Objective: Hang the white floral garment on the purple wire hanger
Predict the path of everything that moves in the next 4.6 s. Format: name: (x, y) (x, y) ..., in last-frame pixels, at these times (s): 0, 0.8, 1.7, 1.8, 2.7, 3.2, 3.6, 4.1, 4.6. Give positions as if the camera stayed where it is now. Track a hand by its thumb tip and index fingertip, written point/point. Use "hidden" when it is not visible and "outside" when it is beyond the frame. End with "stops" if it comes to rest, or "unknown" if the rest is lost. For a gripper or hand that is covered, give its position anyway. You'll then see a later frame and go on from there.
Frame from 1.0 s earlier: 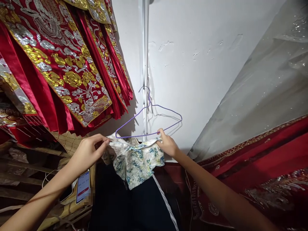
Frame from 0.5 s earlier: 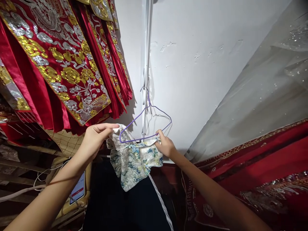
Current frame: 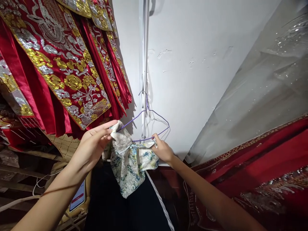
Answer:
white floral garment: (131, 162) (135, 160) (141, 145) (142, 143) (114, 177) (126, 147) (143, 145) (139, 141) (139, 142)
purple wire hanger: (145, 124) (155, 121) (142, 119) (143, 119) (138, 138) (126, 114) (141, 121) (140, 120) (142, 110)
left hand: (115, 130)/(118, 122) (133, 117)/(134, 119) (119, 116)/(124, 108) (119, 119)/(119, 116) (133, 153)/(145, 148) (118, 112)/(119, 107) (141, 151)/(139, 151) (143, 158)/(145, 150) (142, 118)/(142, 108)
right hand: (152, 145)/(152, 141) (164, 150)/(160, 132) unknown

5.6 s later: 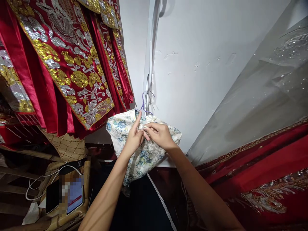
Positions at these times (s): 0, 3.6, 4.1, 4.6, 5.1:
white floral garment: (142, 148) (159, 199) (149, 162) (153, 166) (134, 159)
left hand: (147, 129)/(142, 114) (146, 164)/(154, 169) (125, 175)/(118, 179) (136, 168)/(137, 155) (111, 182)/(111, 171)

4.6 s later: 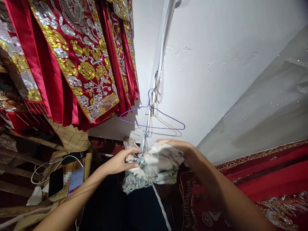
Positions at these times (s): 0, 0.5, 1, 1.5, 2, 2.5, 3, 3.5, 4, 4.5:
white floral garment: (154, 166) (135, 157) (142, 167) (133, 151) (144, 156) (149, 147) (147, 143) (149, 149) (102, 181) (139, 141)
purple wire hanger: (152, 118) (152, 118) (152, 118) (152, 118) (158, 122) (152, 118) (149, 116) (143, 112) (126, 129) (153, 112)
left hand: (136, 165)/(139, 153) (111, 176)/(111, 166) (136, 167)/(137, 188) (111, 126)/(110, 127) (134, 115)/(134, 119) (125, 111)/(122, 118) (129, 114)/(122, 119) (137, 107)/(131, 110) (139, 118)/(150, 119) unknown

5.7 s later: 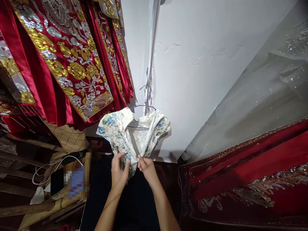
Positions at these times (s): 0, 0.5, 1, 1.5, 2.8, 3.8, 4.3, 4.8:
white floral garment: (132, 140) (134, 138) (135, 138) (136, 138) (134, 136) (136, 136) (145, 145) (146, 147)
left hand: (128, 161)/(123, 154) (139, 163)/(141, 163) (133, 165)/(133, 166) (133, 165)/(136, 163) (134, 166)/(137, 165) (125, 108)/(126, 107) (122, 144)/(121, 147) (145, 144)/(146, 144)
right hand: (138, 156)/(138, 169) (139, 158)/(138, 166) (147, 136)/(147, 143) (134, 161)/(136, 166) (149, 126)/(147, 127) (144, 126)/(144, 129) (160, 145)/(161, 152) (154, 147)/(143, 150)

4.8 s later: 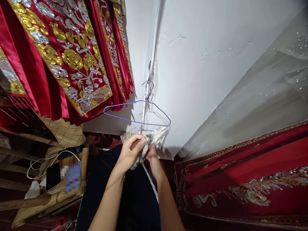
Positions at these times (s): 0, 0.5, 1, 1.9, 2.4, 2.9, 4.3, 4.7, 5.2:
white floral garment: (145, 144) (145, 155) (127, 147) (132, 149) (147, 141) (140, 138) (132, 133) (139, 135) (137, 132)
purple wire hanger: (141, 113) (141, 113) (141, 113) (154, 116) (151, 111) (146, 110) (128, 103) (139, 113) (142, 104)
left hand: (145, 141)/(146, 141) (132, 152)/(123, 154) (105, 127)/(103, 130) (126, 112)/(132, 109) (124, 106)/(120, 108) (123, 105)/(121, 110) (109, 110)/(111, 106) (136, 143)/(137, 142) (141, 150)/(145, 143)
right hand: (154, 144)/(142, 147) (159, 136)/(160, 134) (147, 124)/(145, 125) (154, 136)/(151, 127) (182, 122)/(177, 126) (182, 120)/(170, 123) (164, 103)/(163, 110) (175, 117)/(171, 120) (135, 159)/(134, 156)

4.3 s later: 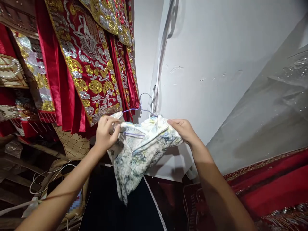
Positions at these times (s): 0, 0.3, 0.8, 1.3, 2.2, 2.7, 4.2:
white floral garment: (139, 149) (144, 151) (142, 147) (146, 144) (142, 149) stops
purple wire hanger: (137, 122) (146, 130) (149, 122) stops
left hand: (120, 126)/(121, 123) (142, 159)/(142, 158) (146, 167)/(151, 160) (151, 152)/(156, 146) (148, 129)/(152, 126) (145, 139)/(142, 131) (152, 132)/(150, 121)
right hand: (168, 121)/(167, 127) (180, 135)/(176, 137) (140, 177)/(139, 174) unknown

